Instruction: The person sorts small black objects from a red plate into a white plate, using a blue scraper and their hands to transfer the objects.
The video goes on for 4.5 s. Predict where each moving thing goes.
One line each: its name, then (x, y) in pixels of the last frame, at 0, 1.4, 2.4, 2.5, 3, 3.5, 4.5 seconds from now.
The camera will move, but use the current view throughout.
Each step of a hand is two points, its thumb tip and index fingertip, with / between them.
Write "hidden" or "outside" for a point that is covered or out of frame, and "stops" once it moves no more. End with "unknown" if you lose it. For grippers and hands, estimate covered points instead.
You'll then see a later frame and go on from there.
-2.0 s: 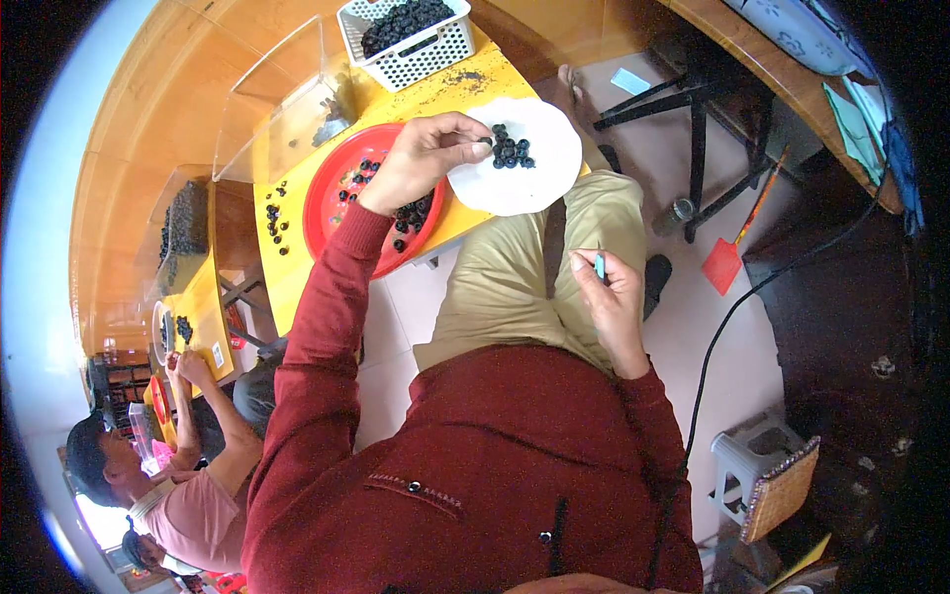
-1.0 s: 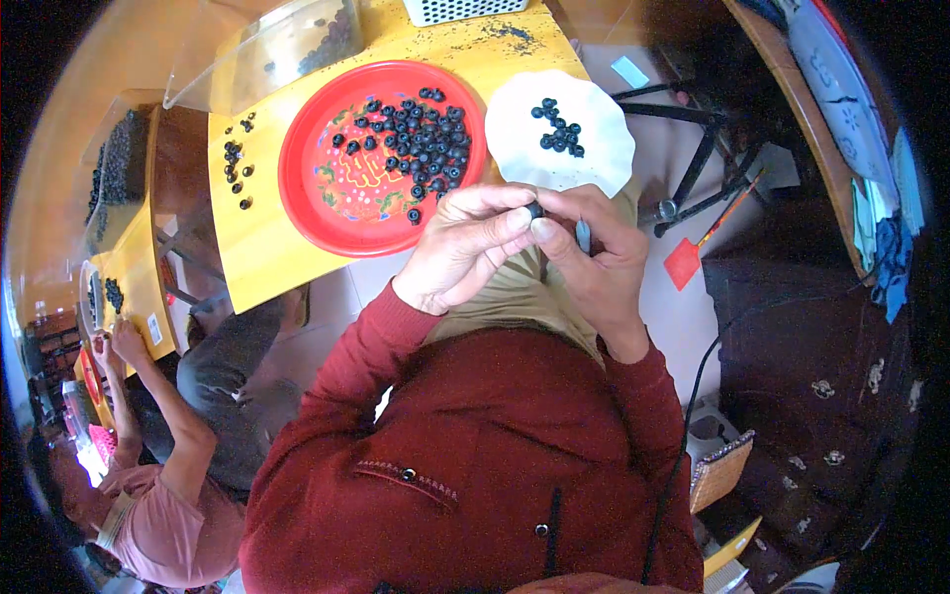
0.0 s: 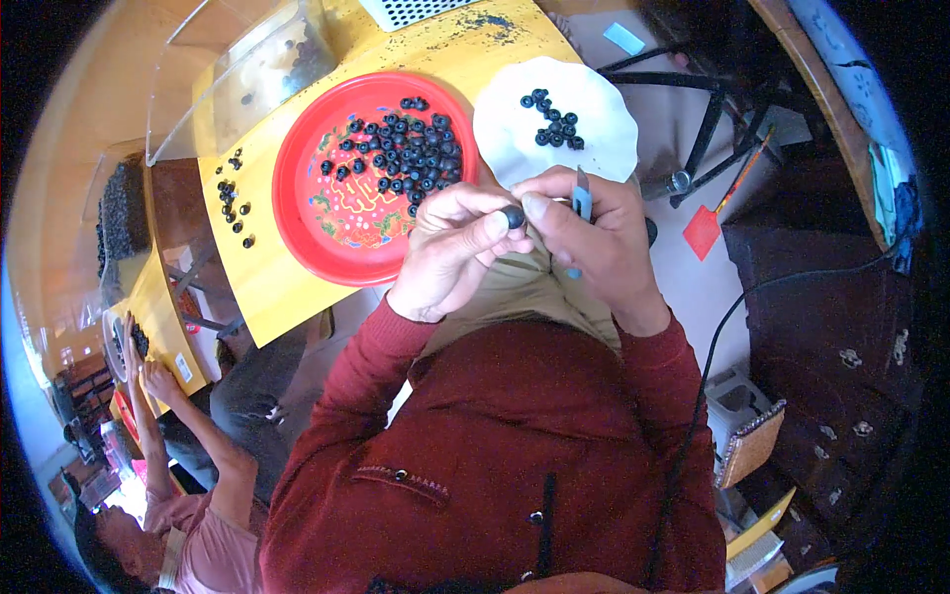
blue scraper knife: (580, 200) (609, 250) (635, 253) (641, 249) (646, 239) (654, 249) (657, 253)
small black round piece: (512, 217) (572, 224) (588, 256) (596, 268) hidden hidden hidden
left hand: (491, 221)/(502, 206) (553, 226)/(565, 216) (567, 251)/(583, 236) (573, 263)/(589, 251) (421, 160)/(416, 148) (523, 114)/(520, 93) (550, 157)/(559, 134)
right hand: (534, 207)/(520, 200) (593, 259)/(601, 226) (607, 259)/(599, 248) (615, 258)/(602, 257) (623, 233)/(611, 238) (632, 243)/(620, 247) (638, 245)/(625, 249)

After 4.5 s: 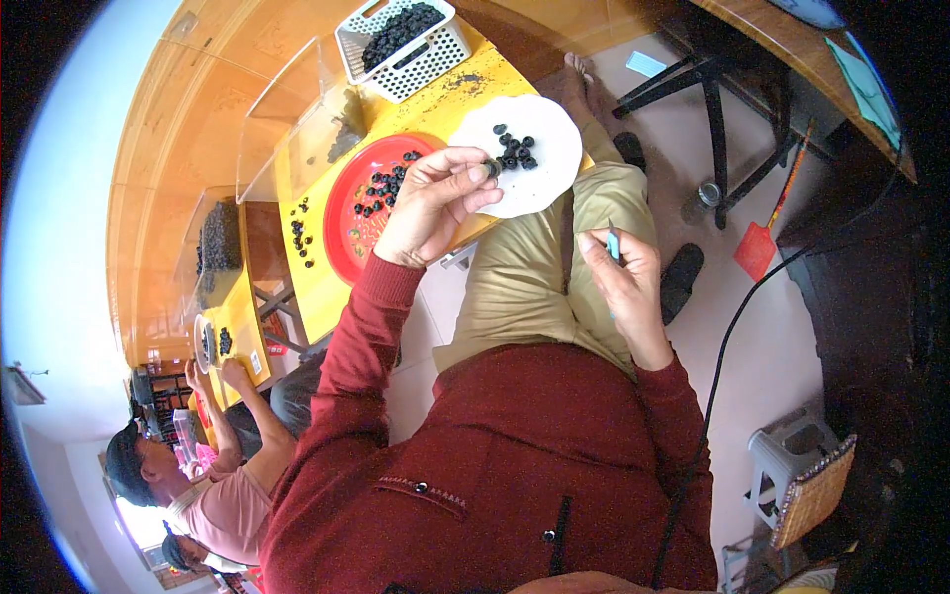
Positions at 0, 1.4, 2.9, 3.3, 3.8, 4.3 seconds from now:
blue scraper knife: (613, 245) (559, 253) (583, 240) (589, 251) (603, 260) hidden
small black round piece: (491, 169) (532, 232) (464, 220) hidden hidden hidden
small black round piece: hidden hidden hidden hidden (500, 161) (500, 181)
left hand: (474, 174)/(481, 155) (513, 232)/(527, 218) (457, 228)/(457, 214) (438, 177)/(435, 164) (499, 173)/(499, 155) (499, 196)/(500, 176)
right hand: (586, 239)/(579, 247) (549, 260)/(551, 230) (562, 245)/(556, 239) (568, 256)/(565, 248) (583, 262)/(579, 254) unknown

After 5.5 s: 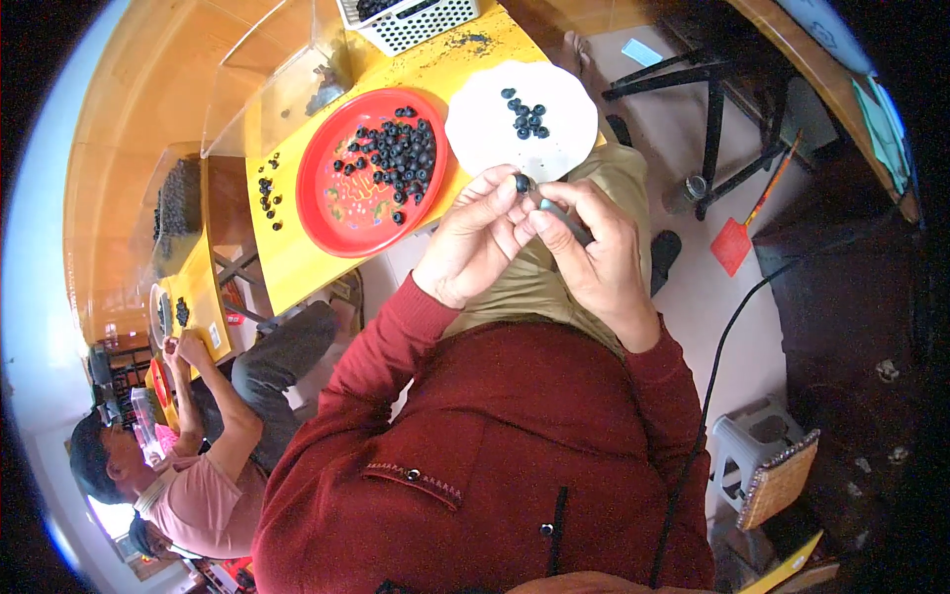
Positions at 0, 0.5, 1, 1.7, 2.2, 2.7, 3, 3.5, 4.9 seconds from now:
blue scraper knife: (555, 212) (538, 210) (526, 207) (535, 209) (534, 211) (524, 207) (504, 205) (485, 215) (534, 226)
small black round piece: (521, 183) (508, 187) (500, 188) (500, 196) (499, 228) (474, 215) (463, 204) (464, 202) (501, 222)
left hand: (499, 185)/(512, 169) (487, 187)/(500, 177) (484, 190)/(494, 177) (484, 198)/(494, 186) (481, 231)/(489, 218) (459, 216)/(468, 199) (445, 206)/(455, 191) (449, 206)/(458, 192) (488, 226)/(490, 209)
right hand: (538, 216)/(544, 192) (518, 216)/(527, 190) (511, 212)/(516, 183) (501, 208)/(506, 183) (501, 214)/(504, 219) (485, 211)/(483, 206) (472, 211)/(475, 191) (474, 229)/(476, 182) (500, 230)/(505, 210)

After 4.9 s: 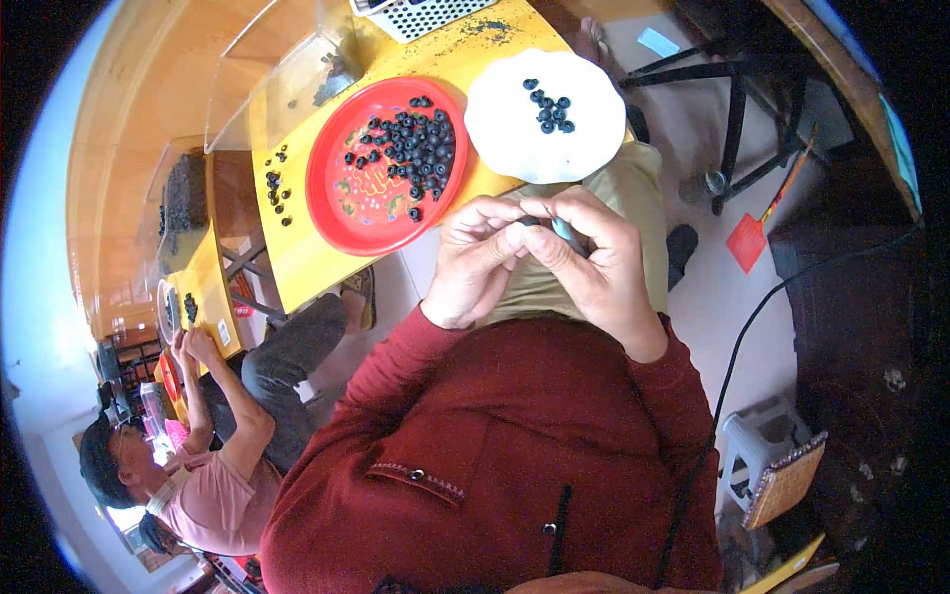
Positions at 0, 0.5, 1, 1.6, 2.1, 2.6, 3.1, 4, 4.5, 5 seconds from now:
blue scraper knife: (564, 230) (563, 217) (561, 126) (571, 131) (565, 138) (556, 206) (593, 234) (589, 236) (600, 239) (608, 251)
small black round piece: (528, 224) (519, 207) hidden hidden hidden hidden hidden hidden hidden hidden
small black round piece: hidden hidden hidden hidden (544, 136) (510, 191) (531, 217) (569, 212) (576, 231) (577, 224)
left hand: (514, 228)/(516, 209) (497, 228)/(513, 218) (510, 233)/(516, 227) (535, 240)/(541, 234) (529, 242)/(533, 236) (489, 202)/(501, 185) (512, 215)/(527, 202) (549, 209)/(565, 201) (557, 224)/(572, 218) (557, 220)/(573, 216)
right hand: (529, 234)/(532, 211) (517, 215)/(523, 194) (528, 132)/(536, 108) (568, 141)/(566, 123) (550, 145)/(559, 134) (510, 210)/(508, 181) (535, 238)/(535, 215) (589, 247)/(587, 207) (600, 249)/(596, 213) (603, 266)/(602, 222)

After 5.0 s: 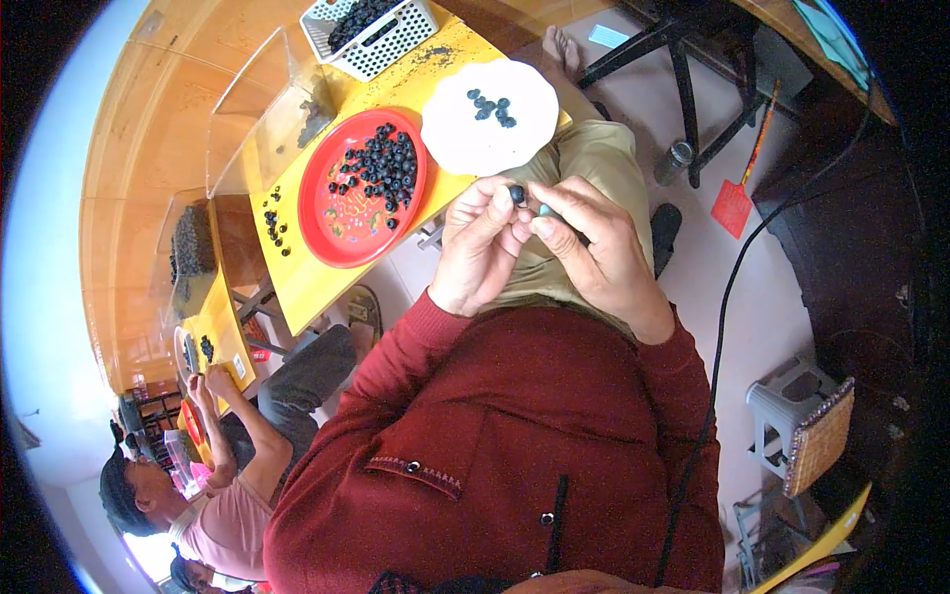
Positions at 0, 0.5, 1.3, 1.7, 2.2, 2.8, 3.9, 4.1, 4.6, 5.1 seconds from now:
blue scraper knife: (545, 209) (576, 203) (585, 206) (593, 223) (597, 227) (599, 208) (527, 189) (529, 190) (533, 179) (558, 186)
small black round piece: hidden hidden hidden hidden (485, 121) (482, 155) (495, 177) (495, 180) (494, 187) (519, 203)
left hand: (498, 195)/(512, 189) (514, 205)/(526, 198) (359, 169)/(354, 163) (445, 130)/(440, 114) (485, 131)/(481, 116) (478, 166)/(483, 146) (489, 187)/(485, 171) (490, 193)/(485, 175) (489, 197)/(484, 182) (511, 212)/(498, 195)
right hand: (541, 222)/(536, 187) (541, 204)/(533, 198) (554, 202)/(547, 208) (568, 220)/(563, 224) (572, 223)/(566, 229) (570, 202)/(565, 201) (506, 197)/(511, 176) (509, 198)/(514, 180) (522, 186)/(523, 172) (530, 184)/(516, 191)

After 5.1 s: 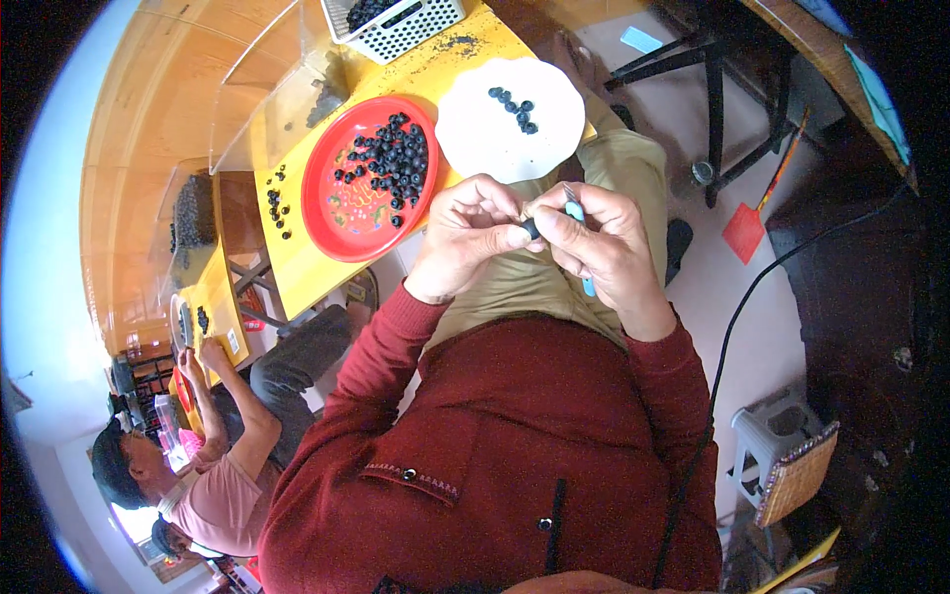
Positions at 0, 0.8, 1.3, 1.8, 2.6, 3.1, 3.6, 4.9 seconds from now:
blue scraper knife: (574, 215) (491, 179) (519, 136) (560, 125) (542, 130) (514, 196) (535, 200) (546, 218)
small black round piece: (531, 227) (454, 184) hidden hidden hidden hidden hidden hidden
small black round piece: hidden hidden hidden hidden (524, 137) (478, 202) (495, 211) (520, 197)
left hand: (521, 235)/(509, 214) (505, 256)/(511, 253) (516, 257)/(520, 254) (511, 253)/(517, 251) (514, 269)/(514, 263) (453, 207)/(464, 193) (474, 212)/(482, 204) (498, 200)/(509, 188)
right hand: (546, 212)/(530, 213) (446, 190)/(455, 175) (483, 139)/(499, 125) (545, 140)/(563, 120) (517, 144)/(532, 128) (471, 219)/(477, 194) (485, 229)/(496, 206) (537, 230)/(539, 194)

